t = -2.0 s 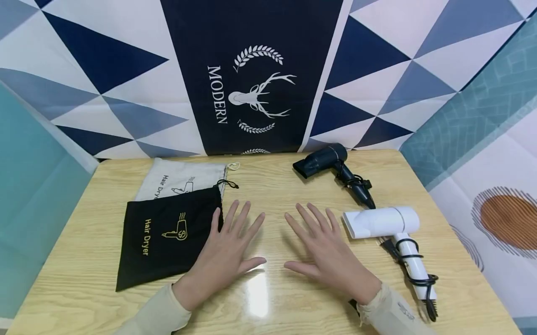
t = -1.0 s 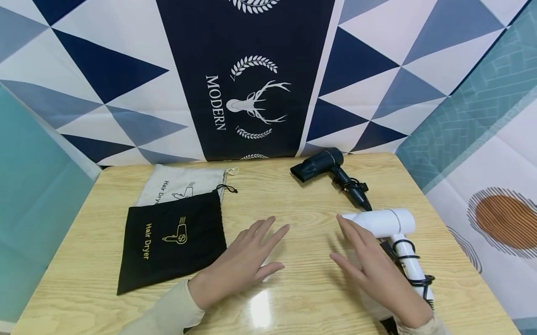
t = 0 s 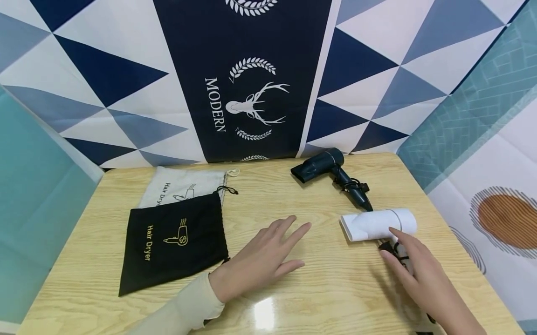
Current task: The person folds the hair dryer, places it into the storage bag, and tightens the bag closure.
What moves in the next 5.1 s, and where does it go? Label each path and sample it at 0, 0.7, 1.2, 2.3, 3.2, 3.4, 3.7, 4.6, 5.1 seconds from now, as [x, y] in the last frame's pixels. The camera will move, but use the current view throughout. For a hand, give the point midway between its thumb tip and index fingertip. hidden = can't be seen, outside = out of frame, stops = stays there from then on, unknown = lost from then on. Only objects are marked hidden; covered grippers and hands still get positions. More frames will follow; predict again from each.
white folding hair dryer: [392, 232] [392, 232] [396, 234] [392, 237] [385, 236] [382, 235] [376, 232] [336, 229] [319, 225]
left hand: [316, 243] [347, 243] [365, 243] [383, 228] [379, 228] [377, 225] [373, 226] [334, 222] [320, 217]
right hand: [396, 238] [415, 247] [417, 253] [412, 259] [415, 270] [411, 267] [406, 257] [367, 245] [353, 237]

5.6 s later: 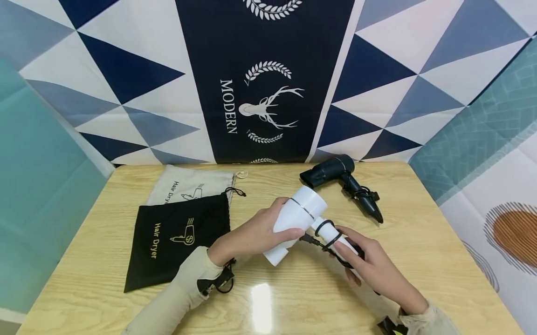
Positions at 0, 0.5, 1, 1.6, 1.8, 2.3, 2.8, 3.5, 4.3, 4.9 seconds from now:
white folding hair dryer: [309, 225] [289, 215] [265, 212] [262, 209] [266, 214] [262, 209] [266, 211] [267, 214] [274, 216] [279, 225]
left hand: [308, 215] [285, 200] [262, 193] [259, 190] [264, 193] [260, 186] [264, 189] [265, 190] [269, 194] [276, 204]
right hand: [342, 235] [322, 223] [301, 216] [298, 213] [299, 224] [296, 207] [297, 212] [302, 208] [307, 208] [307, 214]

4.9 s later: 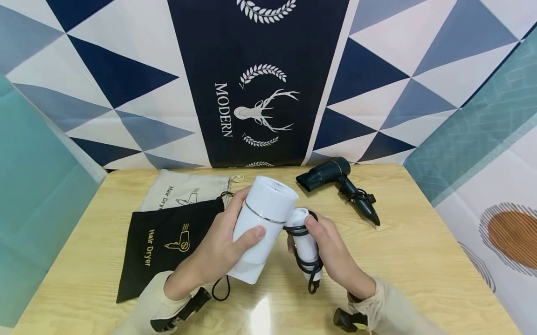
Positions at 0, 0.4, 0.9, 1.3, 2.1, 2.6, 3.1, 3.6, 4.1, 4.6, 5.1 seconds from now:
white folding hair dryer: [275, 229] [272, 227] [274, 225] [277, 225] [278, 230] [280, 232] [283, 237] [284, 239] [282, 236] [283, 237] [283, 242]
left hand: [272, 208] [268, 204] [271, 200] [273, 201] [274, 207] [275, 210] [279, 216] [280, 218] [278, 214] [279, 216] [282, 225]
right hand: [304, 218] [302, 221] [305, 212] [307, 210] [308, 214] [310, 213] [314, 217] [314, 219] [309, 221] [308, 225] [307, 229]

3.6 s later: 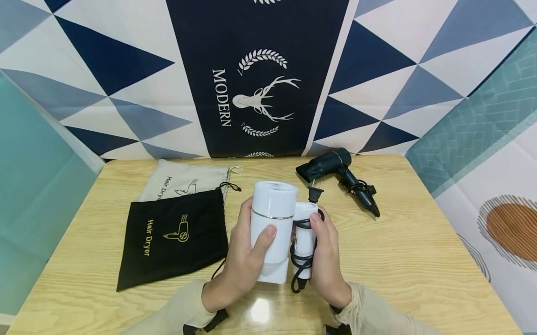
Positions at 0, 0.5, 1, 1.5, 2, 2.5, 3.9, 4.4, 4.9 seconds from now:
white folding hair dryer: [284, 232] [282, 229] [283, 230] [283, 235] [280, 227] [264, 217] [281, 221] stops
left hand: [280, 211] [278, 207] [279, 209] [282, 218] [278, 207] [259, 193] [263, 214] [241, 212] [230, 219]
right hand: [314, 212] [309, 214] [308, 218] [308, 222] [302, 210] [297, 203] [309, 210] stops

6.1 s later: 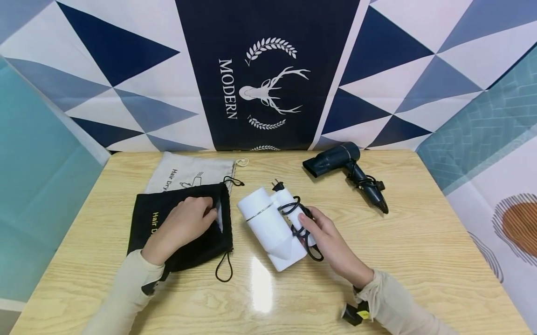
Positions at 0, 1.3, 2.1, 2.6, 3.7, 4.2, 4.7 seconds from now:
white folding hair dryer: [279, 226] [267, 265] [268, 275] [270, 280] [264, 277] [263, 277] [266, 273]
black drawstring storage bag: [181, 229] [186, 238] [192, 244] [197, 247] [200, 260] [201, 261] [207, 258]
left hand: [219, 215] [216, 234] [221, 250] [224, 252] [248, 254] [253, 252] [257, 255]
right hand: [306, 214] [290, 235] [289, 241] [287, 246] [278, 253] [271, 254] [268, 244]

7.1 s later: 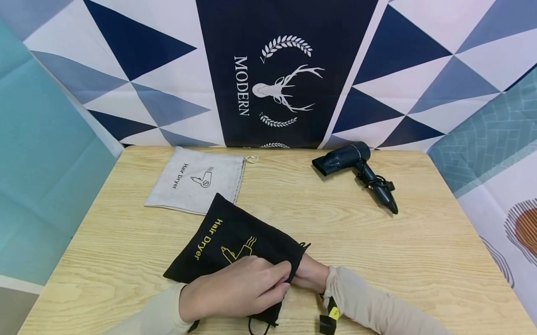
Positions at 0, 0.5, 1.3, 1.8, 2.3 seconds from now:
left hand: [291, 287] [291, 282] [293, 278] [296, 326] [293, 328]

